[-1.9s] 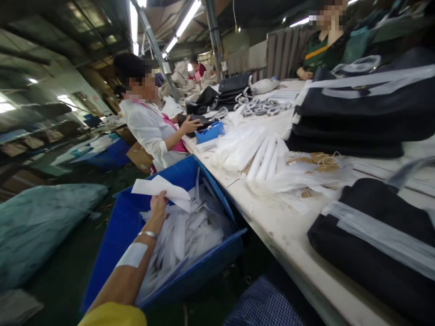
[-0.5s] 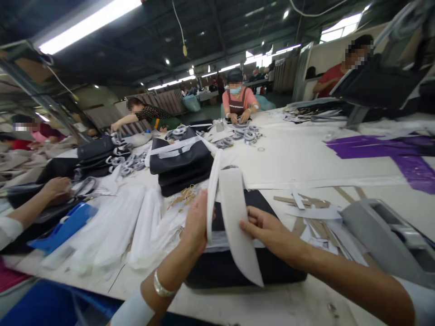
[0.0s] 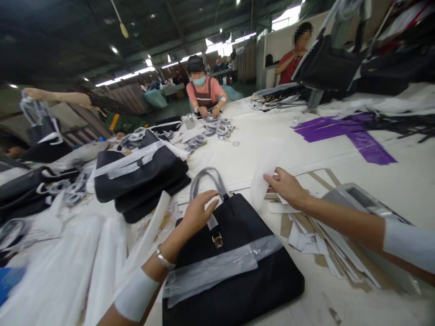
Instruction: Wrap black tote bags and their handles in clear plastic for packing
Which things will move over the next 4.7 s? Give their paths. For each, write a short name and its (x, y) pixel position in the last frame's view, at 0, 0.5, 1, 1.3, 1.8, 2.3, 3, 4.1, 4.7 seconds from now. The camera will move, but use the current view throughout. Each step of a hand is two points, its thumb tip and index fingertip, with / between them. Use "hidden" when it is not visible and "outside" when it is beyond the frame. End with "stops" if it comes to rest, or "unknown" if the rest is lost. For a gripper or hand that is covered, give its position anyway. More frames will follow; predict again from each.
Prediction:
white foam strip: (262, 181) (259, 181) (256, 206) (254, 202) (256, 210) (254, 211) (268, 226) (283, 247) (286, 243)
left hand: (217, 201)/(220, 194) (244, 204)/(244, 202) (241, 201)/(240, 202) (239, 202)/(239, 197) (241, 204)/(240, 204) (241, 204)/(240, 199) (253, 213)/(256, 204) (279, 237)/(276, 228) (277, 242)/(270, 242)
right hand: (264, 175)/(266, 174) (259, 181)/(260, 180) (268, 233)/(273, 232) (252, 203)/(250, 207) (264, 231)/(272, 232) (256, 224)/(255, 231) (277, 224)/(271, 222) (304, 267)/(295, 270) (298, 247)/(292, 248)

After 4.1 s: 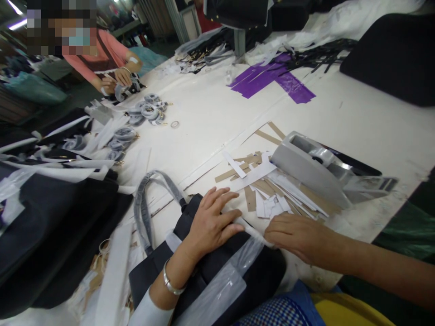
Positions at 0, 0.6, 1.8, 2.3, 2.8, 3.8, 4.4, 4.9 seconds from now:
black tote bag with wrapped handles: (207, 270) (205, 269) (209, 295) (207, 315) outside outside outside outside
white foam strip: (117, 276) (117, 276) (117, 276) (117, 276) (109, 284) outside outside outside
left hand: (245, 228)/(241, 214) (245, 241)/(238, 240) (231, 215)/(222, 216) (152, 259)/(152, 234) (122, 309)/(112, 306) outside outside outside
right hand: (275, 239)/(269, 245) (265, 225)/(261, 223) (268, 264)/(271, 255) (240, 279)/(223, 254) outside outside outside outside

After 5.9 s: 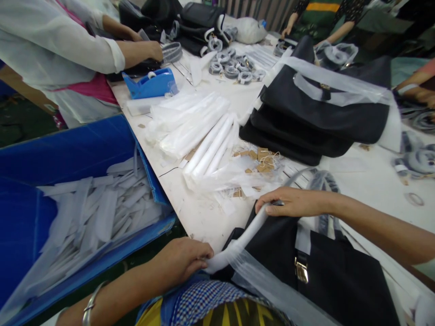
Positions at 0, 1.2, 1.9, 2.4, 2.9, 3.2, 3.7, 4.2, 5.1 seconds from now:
black tote bag with wrapped handles: (306, 276) (322, 292) (301, 280) (305, 289) (293, 273) (292, 267) stops
white foam strip: (239, 240) (248, 283) (244, 230) (255, 232) hidden hidden hidden hidden hidden
left hand: (206, 266)/(208, 267) (261, 247)/(242, 255) (241, 234)/(240, 237) (245, 262)/(250, 234) (274, 295)/(299, 289) (265, 285)/(287, 285) (259, 287)/(285, 293) (274, 299)/(280, 294) (318, 176)/(310, 171)
right hand: (266, 217)/(259, 215) (322, 295)/(294, 288) (254, 217)/(251, 207) (351, 318)/(342, 279) outside/(368, 319) outside/(341, 313) (338, 321)/(348, 298) (344, 226)/(335, 213) (323, 217)/(308, 213)

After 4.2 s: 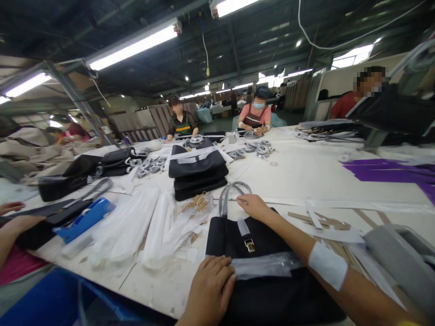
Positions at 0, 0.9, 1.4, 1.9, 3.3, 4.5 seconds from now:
black tote bag with wrapped handles: (262, 267) (262, 267) (262, 267) (262, 267) (259, 209) hidden
coiled plastic-wrapped strap: hidden hidden hidden hidden (258, 148) (261, 157)
coiled plastic-wrapped strap: hidden hidden hidden hidden (238, 153) (268, 177)
coiled plastic-wrapped strap: hidden hidden hidden hidden (231, 156) (255, 179)
left hand: (231, 277)/(237, 272) (229, 187)/(226, 188) (232, 185)/(230, 185) (235, 176)/(232, 179) (236, 182)/(234, 189) unknown
right hand: (239, 203)/(236, 200) (232, 207)/(229, 211) (231, 208)/(227, 211) (234, 203)/(228, 204) (229, 160)/(230, 155) (257, 161)/(257, 155)

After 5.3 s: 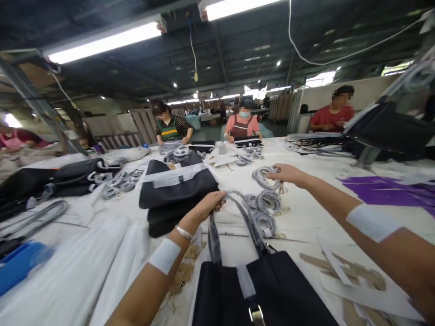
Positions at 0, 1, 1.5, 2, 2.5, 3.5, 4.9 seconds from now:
black tote bag with wrapped handles: (258, 299) hidden outside outside outside outside outside
coiled plastic-wrapped strap: (266, 177) (282, 271) (281, 253) (287, 257) (299, 265) (306, 281) (290, 295)
left hand: (230, 192)/(224, 201) (266, 273)/(265, 237) (256, 257)/(257, 239) (260, 254)/(258, 237) (266, 266)/(264, 243) (274, 275)/(264, 252) (275, 302)/(265, 275)
right hand: (263, 177)/(267, 175) (255, 261)/(258, 252) (268, 263)/(270, 244) (272, 266)/(272, 245) (284, 263)/(283, 245) (283, 279)/(284, 259) (338, 257)/(333, 252)

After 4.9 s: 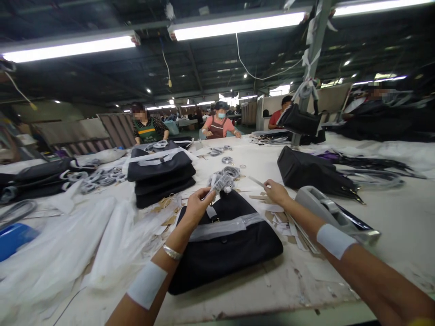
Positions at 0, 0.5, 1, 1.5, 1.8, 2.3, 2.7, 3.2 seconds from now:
black tote bag with wrapped handles: (224, 237) (223, 239) (221, 243) (229, 245) stops
coiled plastic-wrapped strap: (222, 183) (217, 181) (222, 182) (225, 187) (228, 197) (225, 191) (225, 189) (226, 187)
brown cardboard strip: (257, 182) (227, 192) (215, 193) (215, 196) (210, 192) stops
left hand: (217, 192)/(216, 190) (208, 182)/(210, 186) (212, 188)/(214, 187) (214, 196)/(215, 191) (219, 207)/(222, 200) (215, 202)/(217, 196) (215, 200)/(217, 194) (218, 200)/(210, 187)
right hand: (263, 187)/(262, 186) (234, 198)/(231, 193) (212, 193)/(209, 193) (217, 200)/(213, 201) (216, 204)/(216, 199) (215, 205)/(213, 201) (216, 204)/(213, 200) (218, 200)/(214, 199)

